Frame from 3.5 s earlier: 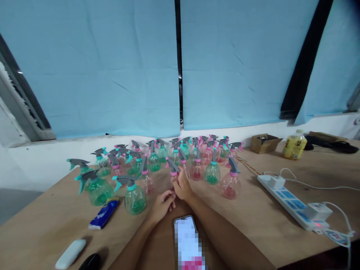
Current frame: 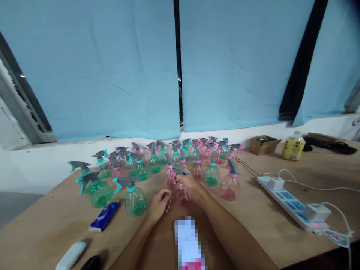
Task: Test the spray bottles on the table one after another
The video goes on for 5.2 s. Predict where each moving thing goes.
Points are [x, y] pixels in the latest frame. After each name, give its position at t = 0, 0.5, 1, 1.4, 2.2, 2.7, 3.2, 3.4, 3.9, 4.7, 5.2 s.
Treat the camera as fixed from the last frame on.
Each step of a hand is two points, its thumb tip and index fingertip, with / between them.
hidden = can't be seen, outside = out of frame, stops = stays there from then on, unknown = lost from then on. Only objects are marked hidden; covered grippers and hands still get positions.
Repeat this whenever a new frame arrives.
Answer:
pink spray bottle with grey head: [182, 189] [182, 189] [182, 189] [182, 189] [180, 189] [174, 189] [169, 192] [166, 192] [162, 188] [151, 182] [151, 182]
green spray bottle with grey head: [134, 198] [134, 198] [134, 198] [134, 198] [134, 198] [134, 198] [135, 198] [135, 196] [138, 193] [148, 197] [163, 198]
left hand: [171, 193]/[172, 196] [172, 194]/[173, 197] [173, 194]/[174, 199] [173, 194]/[174, 199] [172, 194]/[173, 197] [161, 190]/[163, 190] [133, 187]/[120, 183] [139, 185]/[116, 183] [142, 184]/[131, 181] [154, 188]/[148, 185] [165, 191]/[159, 185]
right hand: [176, 178]/[174, 178] [177, 179]/[175, 178] [177, 179]/[175, 179] [177, 179]/[175, 180] [175, 179]/[173, 179] [173, 181]/[173, 169] [169, 189]/[166, 182] [167, 191]/[165, 180] [162, 189]/[165, 176] [167, 190]/[161, 188] [167, 191]/[163, 181]

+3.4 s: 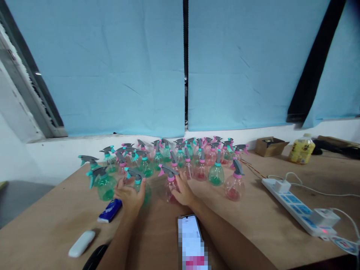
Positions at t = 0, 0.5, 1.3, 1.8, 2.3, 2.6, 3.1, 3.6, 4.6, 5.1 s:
pink spray bottle with grey head: [172, 187] [168, 183] [158, 177] stops
green spray bottle with grey head: [141, 191] [144, 188] [153, 192] [168, 194] [179, 195] [181, 194] [181, 193] [182, 194] [182, 193] [183, 188]
left hand: [145, 180]/[124, 177] [148, 179]/[137, 176] [159, 184]/[153, 180] [169, 187]/[164, 181] unknown
right hand: [172, 187]/[169, 177] [167, 185]/[170, 173] [171, 187]/[166, 184] [172, 187]/[168, 177] [172, 184]/[167, 177] [176, 183]/[170, 181] [176, 182]/[170, 180] [176, 184]/[170, 182] [176, 181]/[169, 178] [182, 175]/[181, 170]

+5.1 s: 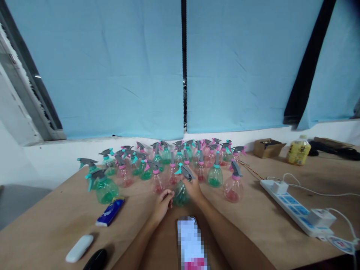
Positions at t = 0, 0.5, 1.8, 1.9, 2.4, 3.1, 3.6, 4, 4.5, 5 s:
pink spray bottle with grey head: [157, 180] [157, 180] [157, 180] [157, 180] [158, 181] [182, 184] [183, 188] stops
green spray bottle with grey head: [182, 190] [175, 191] [142, 200] stops
left hand: [174, 192]/[172, 200] [183, 206]/[181, 211] [173, 195]/[175, 198] [172, 194]/[174, 199] [176, 194]/[176, 199] [179, 199]/[179, 205] [178, 197]/[179, 204] stops
right hand: [181, 177]/[180, 172] [176, 184]/[170, 181] [151, 194]/[146, 187] [159, 179]/[154, 174] [158, 168]/[158, 168] [177, 169]/[178, 164] [176, 179]/[173, 178] [178, 181]/[173, 179] [179, 181]/[174, 181] [179, 182]/[176, 183]

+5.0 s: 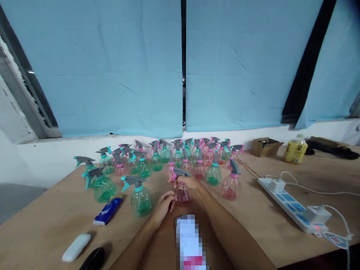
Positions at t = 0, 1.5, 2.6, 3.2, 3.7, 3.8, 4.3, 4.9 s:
pink spray bottle with grey head: [172, 170] [172, 170] [172, 170] [172, 170] [173, 176] [175, 179] [179, 189] [180, 189]
pink spray bottle with grey head: [183, 188] [177, 188] [159, 184] [153, 182] stops
left hand: [175, 195]/[175, 201] [175, 195]/[176, 202] [171, 190]/[174, 191] [168, 189]/[166, 186] [168, 189]/[169, 192] [168, 189]/[169, 192] [169, 190]/[170, 192] [170, 191]/[172, 194]
right hand: [177, 181]/[174, 182] [171, 177]/[168, 173] [164, 186]/[163, 176] [170, 175]/[167, 166] [169, 171]/[174, 164] [170, 172]/[175, 162] [173, 178]/[168, 177] [177, 180]/[171, 179]

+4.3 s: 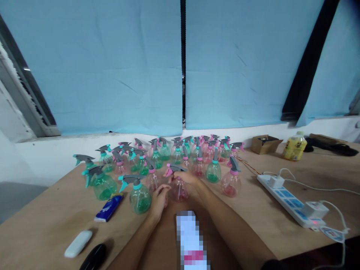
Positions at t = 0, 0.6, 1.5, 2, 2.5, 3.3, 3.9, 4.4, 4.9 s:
pink spray bottle with grey head: [179, 186] [180, 187] [180, 187] [181, 188] [181, 186] [176, 178] [172, 173] stops
right hand: [173, 175]/[168, 175] [177, 177]/[171, 177] [177, 178]/[170, 177] [177, 178]/[171, 177] [177, 178]/[171, 177] [175, 181]/[177, 167] [172, 179]/[176, 165] [182, 171]/[183, 161] [182, 167]/[181, 165]

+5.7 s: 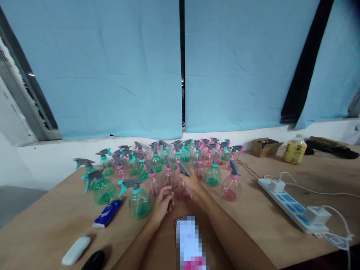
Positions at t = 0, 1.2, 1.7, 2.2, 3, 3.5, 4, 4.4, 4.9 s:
pink spray bottle with grey head: [184, 186] [184, 191] [184, 191] [184, 189] [185, 186] [186, 180] [184, 174] stops
left hand: [173, 192]/[172, 188] [173, 194]/[175, 195] [174, 194]/[175, 197] [174, 194]/[175, 197] [174, 193]/[175, 194] [173, 193]/[174, 192] stops
right hand: [180, 174]/[177, 170] [179, 181]/[177, 182] [179, 181]/[177, 182] unknown

